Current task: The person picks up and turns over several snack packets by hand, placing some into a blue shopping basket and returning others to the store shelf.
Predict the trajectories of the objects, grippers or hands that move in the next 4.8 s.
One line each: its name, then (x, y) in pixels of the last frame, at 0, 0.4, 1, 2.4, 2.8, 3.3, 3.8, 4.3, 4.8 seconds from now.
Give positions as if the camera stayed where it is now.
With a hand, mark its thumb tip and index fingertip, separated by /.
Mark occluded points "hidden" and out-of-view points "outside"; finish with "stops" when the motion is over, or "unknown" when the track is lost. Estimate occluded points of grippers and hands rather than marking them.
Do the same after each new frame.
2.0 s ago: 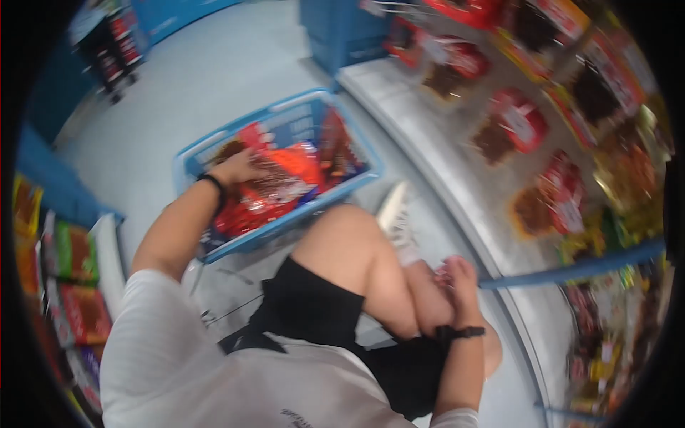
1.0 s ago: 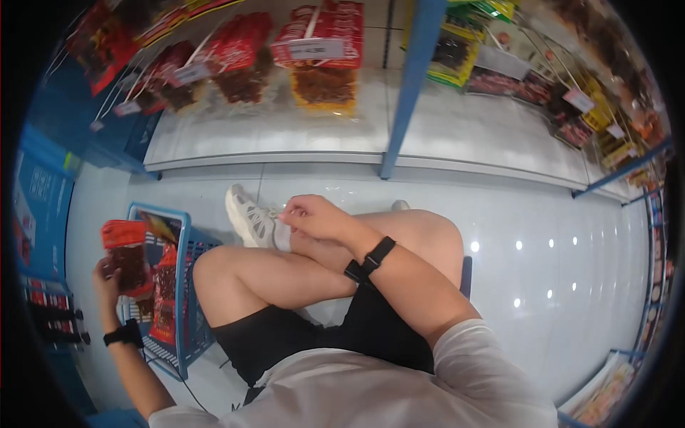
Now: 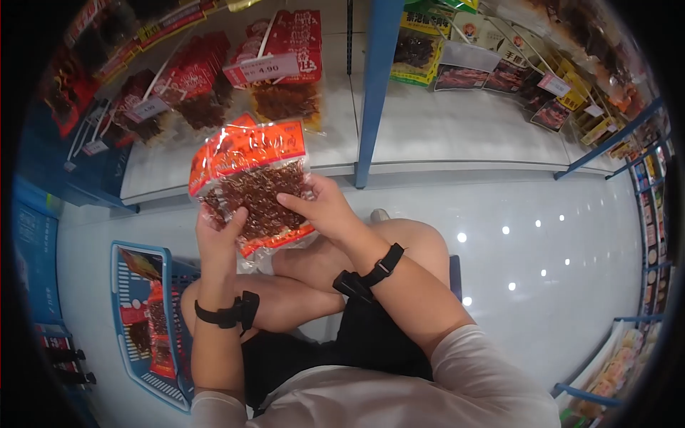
orange MALA snack packet: (268, 187) (264, 187) (263, 193) (249, 197) (289, 170) (286, 170) (280, 175) (282, 170) (280, 176)
orange MALA snack packet: (212, 187) (210, 216) (210, 221) (205, 221) (212, 212) (210, 212) (208, 219) (213, 215) (217, 212)
left hand: (242, 208)/(227, 186) (211, 216)/(212, 203) (218, 221)/(219, 206) (234, 235)/(224, 215) (226, 237)/(217, 218) (225, 238)/(215, 220) (227, 238)/(216, 220) (230, 239)/(220, 220) (233, 237)/(225, 216)
right hand: (280, 198)/(276, 185) (281, 192)/(277, 183) (279, 198)/(276, 188) (275, 208)/(273, 196) (307, 184)/(305, 166) (303, 186)/(301, 168) (296, 194)/(295, 174) (301, 192)/(301, 171) (295, 189)/(298, 168)

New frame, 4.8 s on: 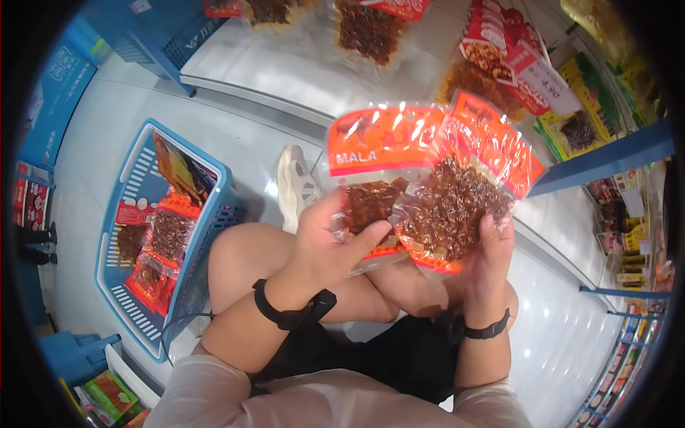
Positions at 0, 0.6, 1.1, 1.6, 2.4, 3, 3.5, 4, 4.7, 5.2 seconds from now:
orange MALA snack packet: (469, 187) (448, 175) (455, 172) (455, 172) (426, 195) (429, 200) (425, 186) (416, 173) (417, 153) (421, 219)
orange MALA snack packet: (377, 182) (385, 192) (392, 184) (385, 185) (375, 174) hidden hidden (337, 163) (339, 176) hidden
left hand: (387, 229)/(386, 193) (402, 231)/(393, 194) (395, 228)/(387, 191) (389, 212)/(384, 187) (403, 233)/(394, 195) (410, 232)/(404, 191) (413, 225)/(401, 181) (365, 200)/(357, 169) (367, 224)/(359, 158) (346, 308)/(277, 138)
right hand: (489, 220)/(489, 191) (437, 226)/(454, 181) (452, 207)/(460, 178) (453, 202)/(460, 178) (437, 226)/(432, 193) (439, 270)/(423, 217) (424, 286)/(401, 228) (411, 257)/(408, 207) (400, 241)/(414, 179) (424, 319)/(440, 249)

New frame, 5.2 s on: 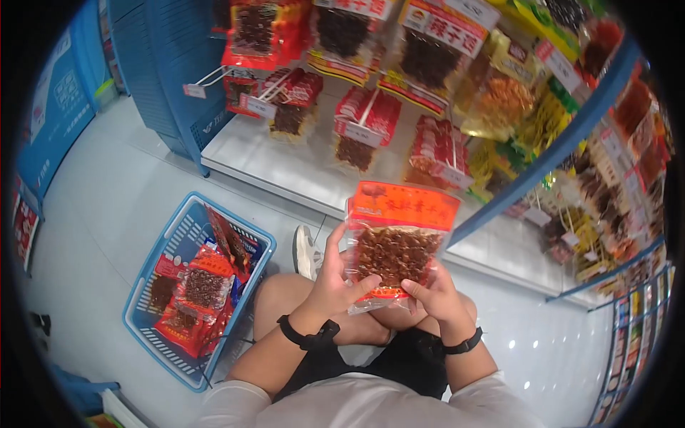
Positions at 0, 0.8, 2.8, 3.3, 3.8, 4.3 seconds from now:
orange MALA snack packet: (396, 242) (440, 258) hidden (199, 12) (193, 17) (193, 17)
orange MALA snack packet: hidden hidden hidden (440, 287) (441, 285) (383, 234)
left hand: (377, 273)/(348, 219) (420, 273)/(420, 252) unknown
right hand: (405, 281)/(405, 254) (448, 289)/(446, 274) unknown

